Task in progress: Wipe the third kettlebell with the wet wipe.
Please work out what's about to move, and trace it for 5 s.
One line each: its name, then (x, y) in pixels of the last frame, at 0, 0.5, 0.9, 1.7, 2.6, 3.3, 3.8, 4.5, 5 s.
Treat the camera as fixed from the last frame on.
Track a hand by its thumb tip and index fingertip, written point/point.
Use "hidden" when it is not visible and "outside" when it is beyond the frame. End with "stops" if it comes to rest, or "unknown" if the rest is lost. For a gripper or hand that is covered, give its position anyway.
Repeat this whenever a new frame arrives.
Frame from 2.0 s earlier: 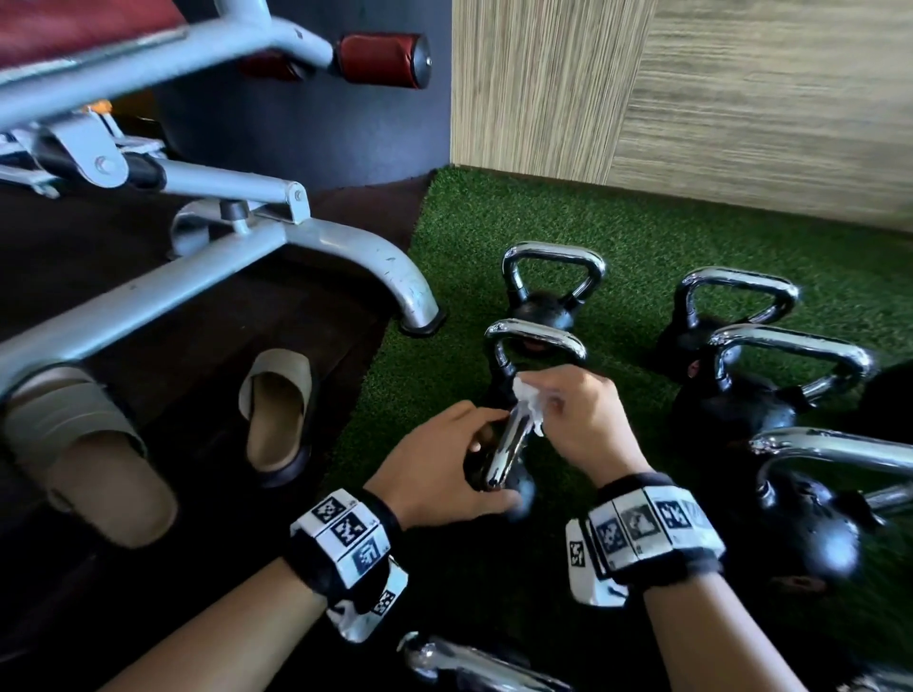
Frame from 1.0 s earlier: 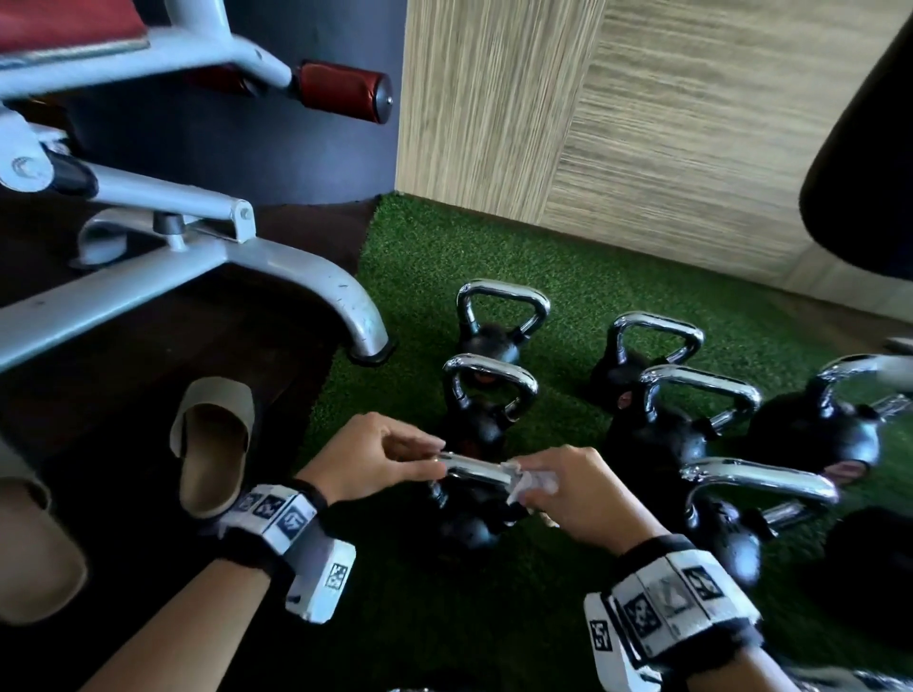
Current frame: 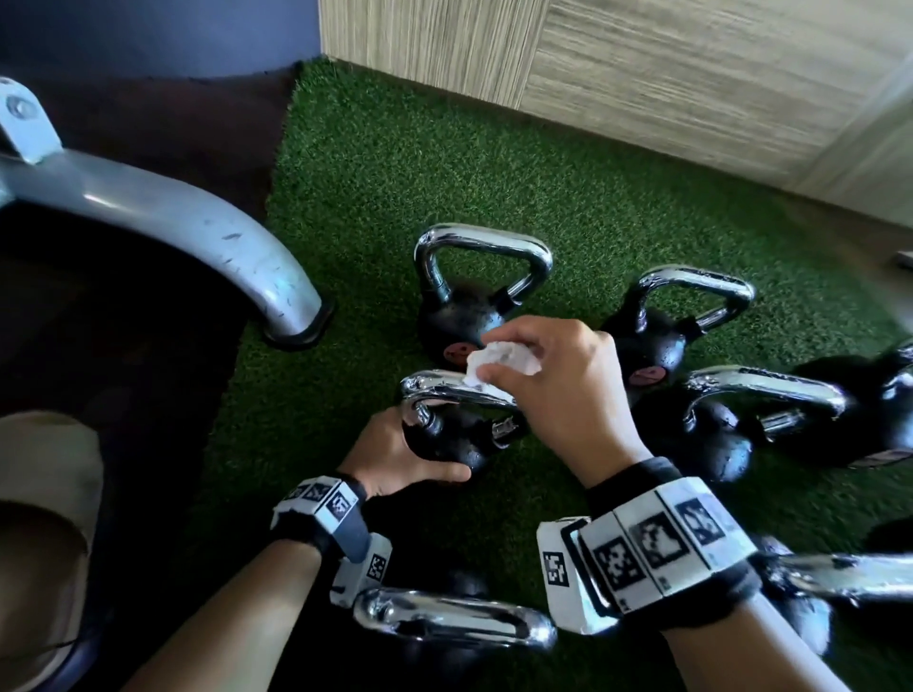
white wet wipe: (502, 361) (510, 389) (542, 412) (523, 459) (453, 348) (442, 387) (399, 421) (447, 364) (467, 346)
left hand: (469, 477)/(452, 420) (467, 475)/(449, 423) (467, 476)/(451, 423) (435, 483)/(435, 422) (445, 345)/(459, 316) (421, 388)/(433, 368) (391, 415)/(408, 406) (447, 379)/(438, 389) (466, 355)/(466, 342)
right hand: (482, 366)/(485, 342) (513, 385)/(502, 381) (535, 399)/(524, 387) (514, 450)/(514, 435) (503, 385)/(511, 339) (479, 447)/(490, 426) (487, 448)/(494, 430) (498, 477)/(483, 462) (460, 441)/(458, 414)

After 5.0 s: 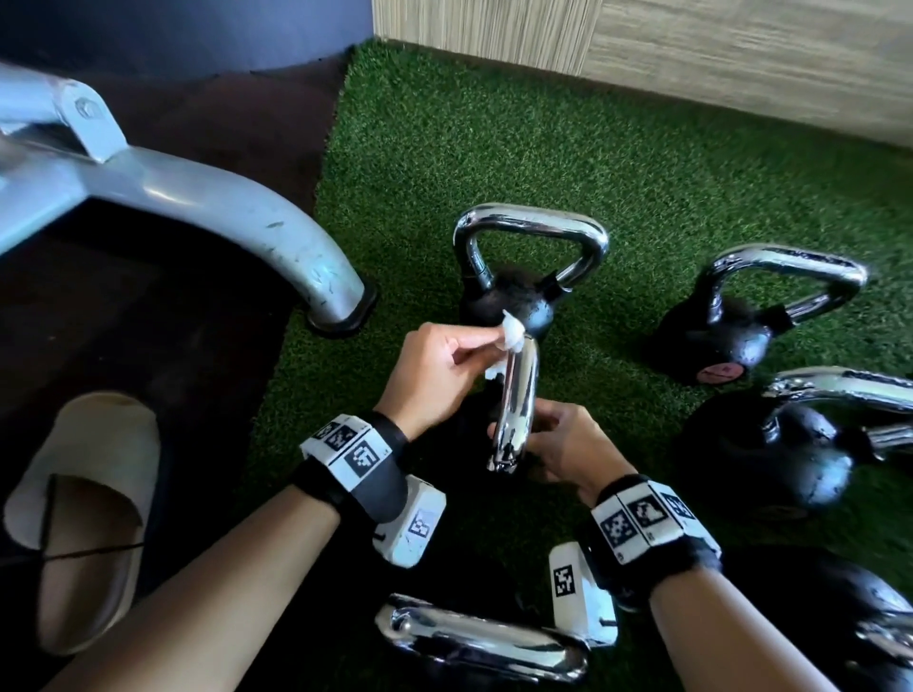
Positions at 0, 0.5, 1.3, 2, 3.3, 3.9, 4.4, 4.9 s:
white wet wipe: (508, 338) (507, 344) (480, 461) (490, 339) (529, 358) (528, 341) (502, 355) (458, 413)
black kettlebell with chrome handle: (505, 412) (505, 412) (509, 413) (499, 426) (485, 402) (484, 405) (480, 395) (458, 384)
left hand: (506, 348)/(508, 334) (497, 360)/(504, 334) (481, 466)/(484, 453) (483, 337)/(487, 308) (497, 463)/(493, 382) (497, 465)/(484, 388) (489, 458)/(493, 396) (488, 442)/(486, 419)
right hand: (500, 439)/(498, 409) (502, 438)/(501, 406) (498, 438)/(503, 407) (502, 370)/(519, 307) (519, 358)/(518, 354) (522, 342)/(516, 323) (492, 366)/(488, 348) (465, 421)/(460, 406)

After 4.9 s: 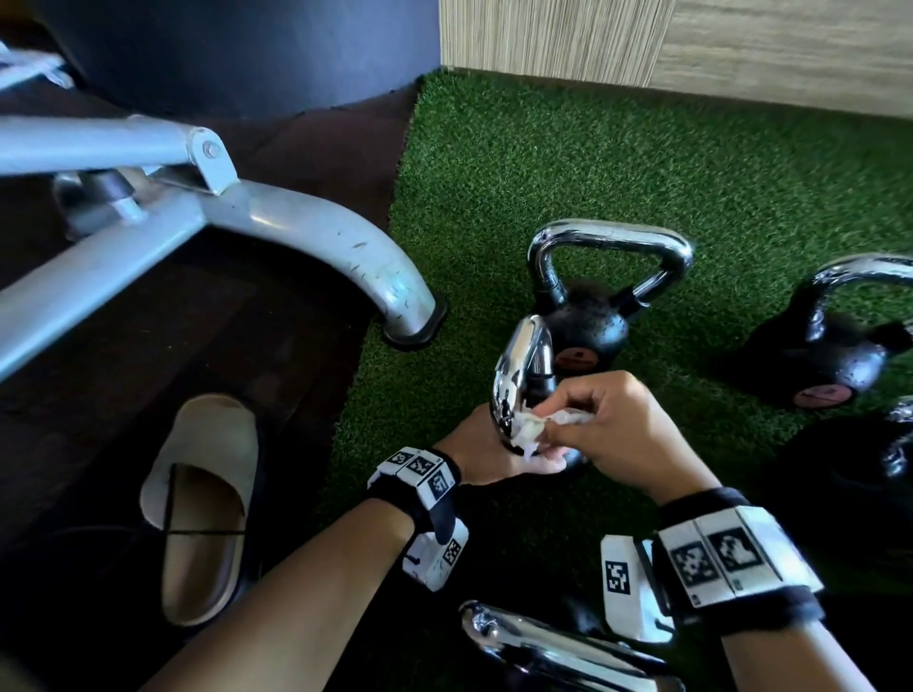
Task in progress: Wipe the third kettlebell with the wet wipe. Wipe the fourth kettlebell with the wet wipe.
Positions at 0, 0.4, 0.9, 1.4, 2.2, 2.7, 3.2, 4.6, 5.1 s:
white wet wipe: (536, 427) (523, 423) (506, 442) (512, 399) (560, 387) (620, 430) (627, 399) (668, 202) (641, 216)
black kettlebell with chrome handle: (531, 398) (514, 401) (501, 415) (509, 424) (573, 428) (577, 425) (577, 411) hidden hidden
left hand: (561, 458)/(558, 435) (548, 462)/(558, 414) (545, 487)/(554, 430) (550, 496)/(544, 449) (574, 507)/(571, 417) (572, 414)/(590, 355) (560, 394)/(554, 381) (507, 320)/(521, 291) (588, 315)/(560, 289)
right hand: (542, 436)/(539, 420) (530, 421)/(506, 410) (502, 453)/(496, 437) (502, 415)/(521, 406) (558, 381)/(592, 399) (609, 406)/(608, 438) (596, 439)/(626, 423) (666, 200)/(667, 184) (647, 209)/(631, 193)

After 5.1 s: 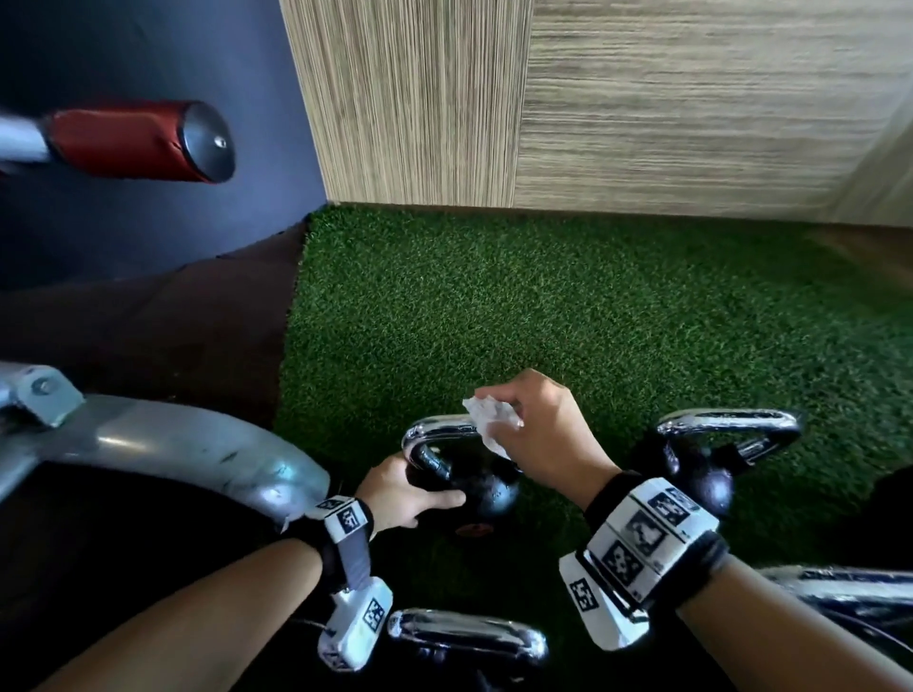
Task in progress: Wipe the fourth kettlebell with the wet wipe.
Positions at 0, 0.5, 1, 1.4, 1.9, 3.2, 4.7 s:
white wet wipe: (491, 421) (504, 420) (537, 421) (558, 440) (545, 492) (464, 429) (448, 424)
black kettlebell with chrome handle: (468, 475) (471, 471) (474, 471) (475, 472) (476, 473) (484, 473) (486, 467)
left hand: (468, 503)/(442, 470) (463, 495)/(447, 457) (462, 494)/(449, 454) (459, 492)/(444, 451) (426, 510)/(415, 511) (450, 425)/(473, 424) (444, 429)/(436, 434)
right hand: (494, 415)/(479, 397) (515, 419)/(501, 433) (556, 418)/(555, 445) (556, 433)/(547, 453) (539, 486)/(548, 492) (503, 479)/(520, 472) (540, 533)/(529, 516)

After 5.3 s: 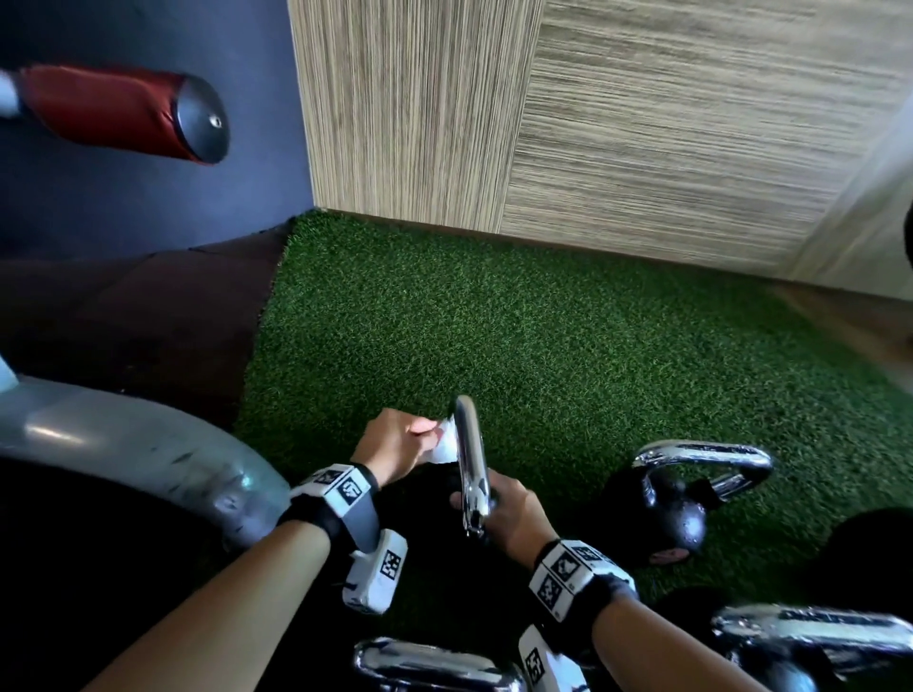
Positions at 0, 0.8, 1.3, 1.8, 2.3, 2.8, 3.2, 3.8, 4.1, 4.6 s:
white wet wipe: (442, 441) (454, 436) (457, 519) (453, 541) (419, 438) (466, 424) (519, 431) (521, 445) (500, 451) (486, 446)
left hand: (443, 433)/(444, 437) (458, 426)/(455, 417) (468, 509)/(459, 492) (460, 544)/(459, 523) (418, 431)/(412, 421) (454, 405)/(466, 423) (438, 534)/(428, 450) (468, 549)/(461, 457) (455, 554)/(469, 456) (463, 548)/(462, 447)
right hand: (460, 504)/(462, 484) (461, 507)/(470, 491) (462, 505)/(464, 487) (462, 506)/(476, 499) (483, 454)/(485, 424) (464, 439)/(469, 410) (517, 434)/(521, 425) (521, 446)/(526, 441) (494, 460)/(506, 456) (478, 458)/(486, 436)

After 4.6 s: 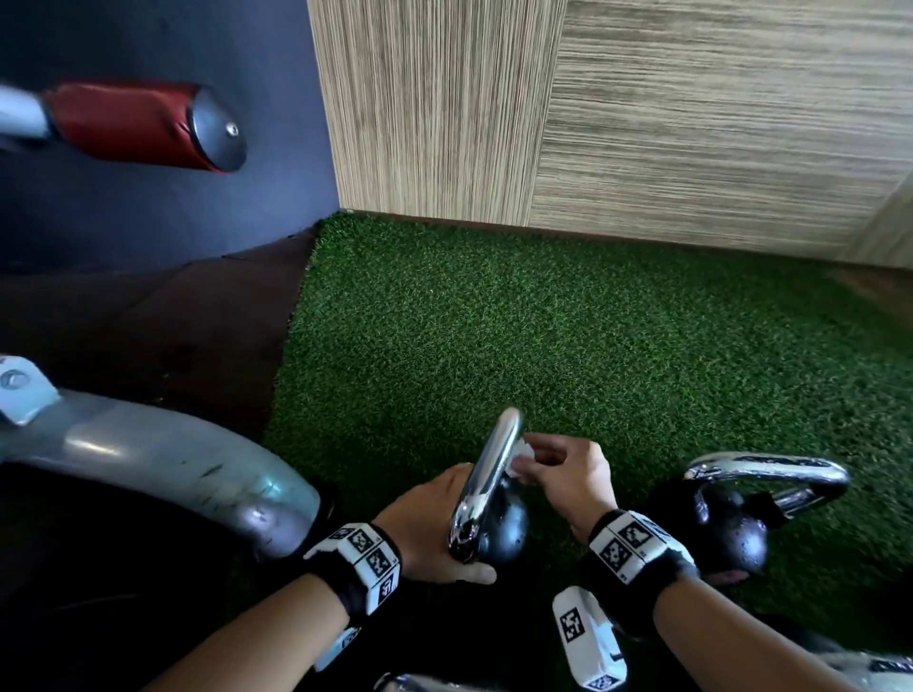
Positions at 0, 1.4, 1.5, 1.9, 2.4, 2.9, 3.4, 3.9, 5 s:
white wet wipe: (519, 457) (489, 440) (487, 451) (475, 504) (482, 516) (476, 535) (497, 470) (520, 446) (525, 456)
black kettlebell with chrome handle: (491, 499) (484, 483) (485, 482) (485, 479) (489, 490) (489, 495) stops
left hand: (497, 569)/(493, 459) (497, 552)/(487, 475) (497, 550)/(496, 470) (499, 548)/(485, 481) (483, 570)/(488, 473) (483, 575)/(488, 506) (482, 577)/(490, 461) (484, 577)/(488, 462) (456, 565)/(484, 472)
right hand: (510, 469)/(519, 445) (493, 450)/(485, 424) (487, 466)/(486, 438) (473, 522)/(486, 495) (485, 530)/(477, 512) (479, 529)/(468, 531) (493, 489)/(474, 473) (516, 458)/(512, 446) (519, 454)/(533, 453)

